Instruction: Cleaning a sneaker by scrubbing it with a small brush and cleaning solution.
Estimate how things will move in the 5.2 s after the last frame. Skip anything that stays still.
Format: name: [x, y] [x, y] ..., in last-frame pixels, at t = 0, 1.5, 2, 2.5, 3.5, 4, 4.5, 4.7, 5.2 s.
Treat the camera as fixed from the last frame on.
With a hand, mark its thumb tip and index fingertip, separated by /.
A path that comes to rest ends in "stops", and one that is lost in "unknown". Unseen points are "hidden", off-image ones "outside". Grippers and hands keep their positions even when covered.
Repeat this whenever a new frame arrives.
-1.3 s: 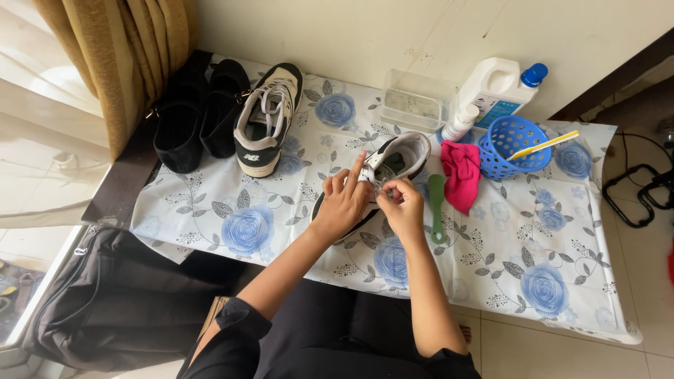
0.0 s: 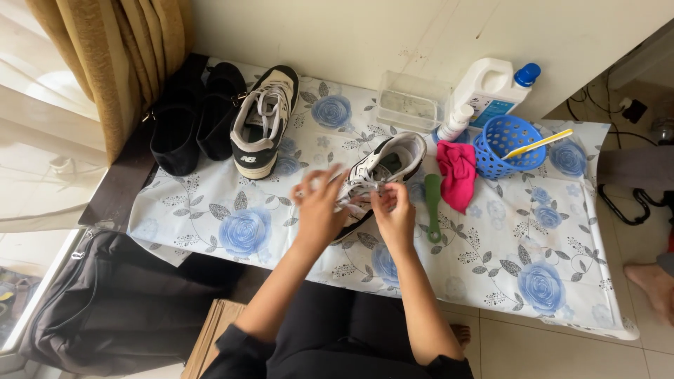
small green scrub brush: [433, 202] [433, 202] [433, 202] [433, 202] [442, 187] [423, 102] [427, 108] [434, 104] [440, 109]
left hand: [355, 200]/[349, 170] [376, 198]/[374, 199] [324, 200]/[321, 211] [371, 187]/[366, 190] [360, 202]/[348, 173] [354, 192]/[338, 165] [315, 202]/[320, 213] [328, 212]/[322, 225] [335, 213]/[330, 215]
right hand: [372, 194]/[385, 189] [412, 209]/[409, 210] [429, 219]/[431, 221] [389, 195]/[389, 195] [455, 201]/[454, 195] [431, 105]/[432, 103] [433, 118]/[437, 110] [439, 117]/[445, 107] [442, 128]/[448, 114]

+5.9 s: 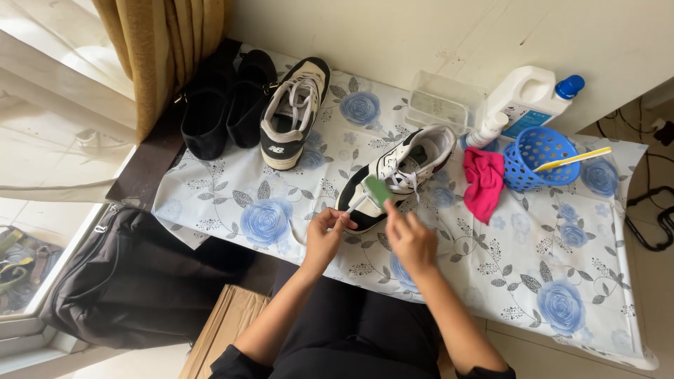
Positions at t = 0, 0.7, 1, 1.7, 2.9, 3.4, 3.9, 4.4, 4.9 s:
small green scrub brush: [382, 197] [394, 193] [381, 205] [396, 195] [420, 184] [423, 168] [453, 136] [397, 198] [385, 205]
left hand: [348, 215]/[351, 220] [342, 215]/[347, 221] [342, 214]/[346, 221] [342, 215]/[347, 221] [347, 212]/[348, 220] [392, 211]/[392, 213] [364, 210]/[364, 214] [362, 213]/[362, 217] [361, 217]/[361, 219]
right hand: [391, 217]/[386, 201] [400, 212]/[396, 195] [387, 227]/[382, 207] [402, 216]/[399, 197] [427, 208]/[427, 187] [413, 189]/[408, 181] [448, 150]/[452, 147] [398, 217]/[401, 196] [392, 222]/[392, 204]

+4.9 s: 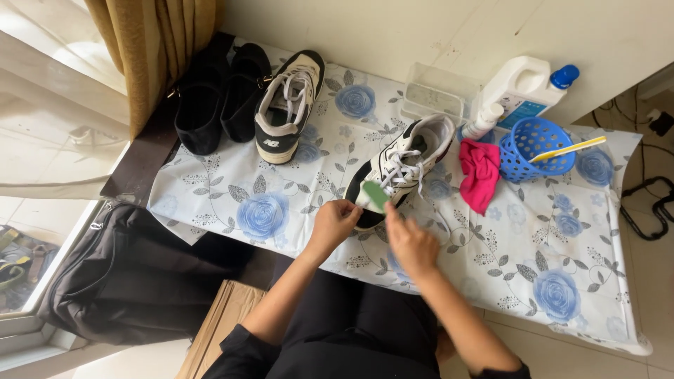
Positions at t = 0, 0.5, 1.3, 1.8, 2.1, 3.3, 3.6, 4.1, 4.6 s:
small green scrub brush: [380, 200] [407, 181] [386, 201] [418, 176] [426, 178] [382, 203] [375, 199] [399, 184] [394, 185]
left hand: [357, 212]/[357, 215] [357, 213]/[357, 217] [354, 212]/[354, 216] [357, 206]/[357, 209] [387, 186]/[387, 184] [369, 206]/[363, 205] [363, 203]/[360, 205] [315, 227]/[316, 228] [262, 257]/[251, 239]
right hand: [388, 217]/[388, 199] [410, 198]/[412, 181] [393, 214]/[391, 198] [424, 193]/[422, 178] [429, 200]/[430, 183] [395, 217]/[387, 204] [386, 215]/[381, 202] [408, 200]/[402, 186] [405, 201]/[402, 185]

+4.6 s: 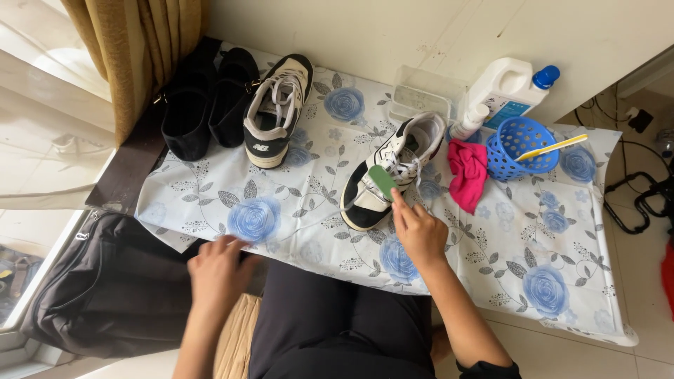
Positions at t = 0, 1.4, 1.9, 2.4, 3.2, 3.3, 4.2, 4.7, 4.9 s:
small green scrub brush: [388, 187] [396, 184] [430, 175] [439, 89] [451, 106] [413, 162] [395, 190] [371, 214] [392, 189]
left hand: [256, 262]/[245, 244] [334, 221]/[332, 229] [342, 221]/[342, 223] [367, 208]/[362, 202] [359, 212]/[361, 206] [359, 214]/[364, 207] [355, 214]/[368, 195] stops
right hand: [399, 203]/[396, 188] [406, 199]/[400, 183] [435, 196]/[436, 179] [446, 95]/[450, 90] [458, 127]/[458, 122] [423, 182]/[419, 169] [406, 207]/[400, 195] [385, 232]/[375, 218] [404, 209]/[397, 196]

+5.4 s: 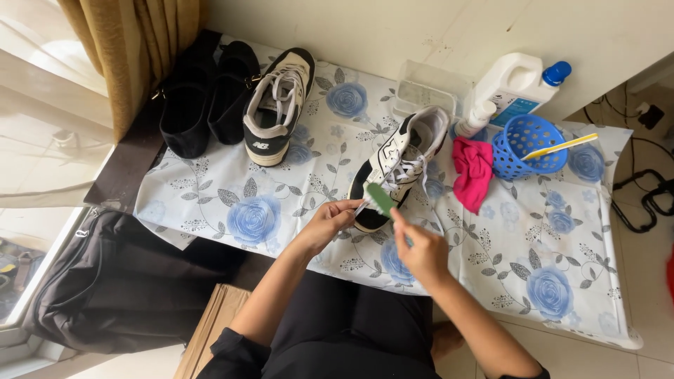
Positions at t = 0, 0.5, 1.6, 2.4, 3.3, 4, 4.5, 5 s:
small green scrub brush: [385, 204] [377, 208] [369, 207] [418, 171] [398, 183] [404, 178] [404, 185] [385, 198]
left hand: [354, 216]/[369, 200] [354, 215]/[367, 201] [354, 217]/[368, 208] [348, 217]/[362, 202] [373, 180]/[370, 188] [366, 188]/[368, 188] [364, 192]/[368, 191] [362, 191]/[364, 191]
right hand: [399, 225]/[391, 212] [391, 231]/[381, 216] [386, 230]/[376, 215] [427, 193]/[423, 177] [410, 201]/[404, 187] [411, 198]/[411, 184] [411, 202]/[409, 189] [398, 217]/[390, 204]

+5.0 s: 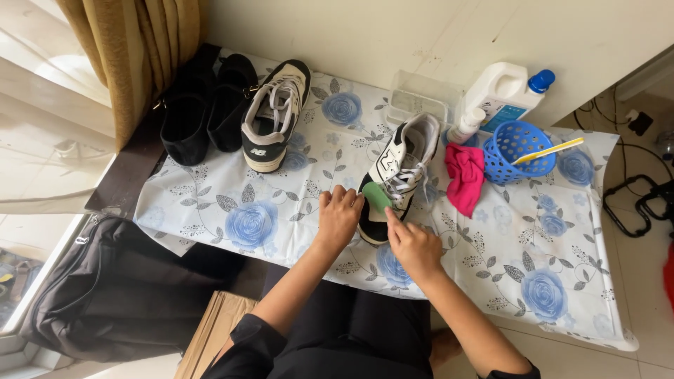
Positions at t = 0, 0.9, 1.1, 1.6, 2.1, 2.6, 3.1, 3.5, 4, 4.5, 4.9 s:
small green scrub brush: [381, 203] [453, 190] [448, 191] [410, 218] [401, 209] [380, 217] [414, 207] [375, 217] [401, 208] [390, 211] [407, 211]
left hand: [359, 197]/[361, 196] [382, 202]/[376, 197] [423, 196]/[419, 180] [368, 215]/[370, 201] [374, 208]/[373, 204] [363, 214]/[362, 215] [357, 211]/[354, 214] [362, 208]/[364, 211] [361, 207]/[364, 214] [367, 208]/[368, 212] [391, 208]/[388, 211]
right hand: [394, 221]/[386, 208] [460, 215]/[464, 197] [455, 215]/[458, 198] [417, 239]/[421, 222] [406, 228]/[404, 215] [387, 237]/[386, 220] [417, 229]/[416, 213] [383, 238]/[380, 221] [405, 232]/[404, 217] [399, 234]/[396, 221] [412, 233]/[411, 220]

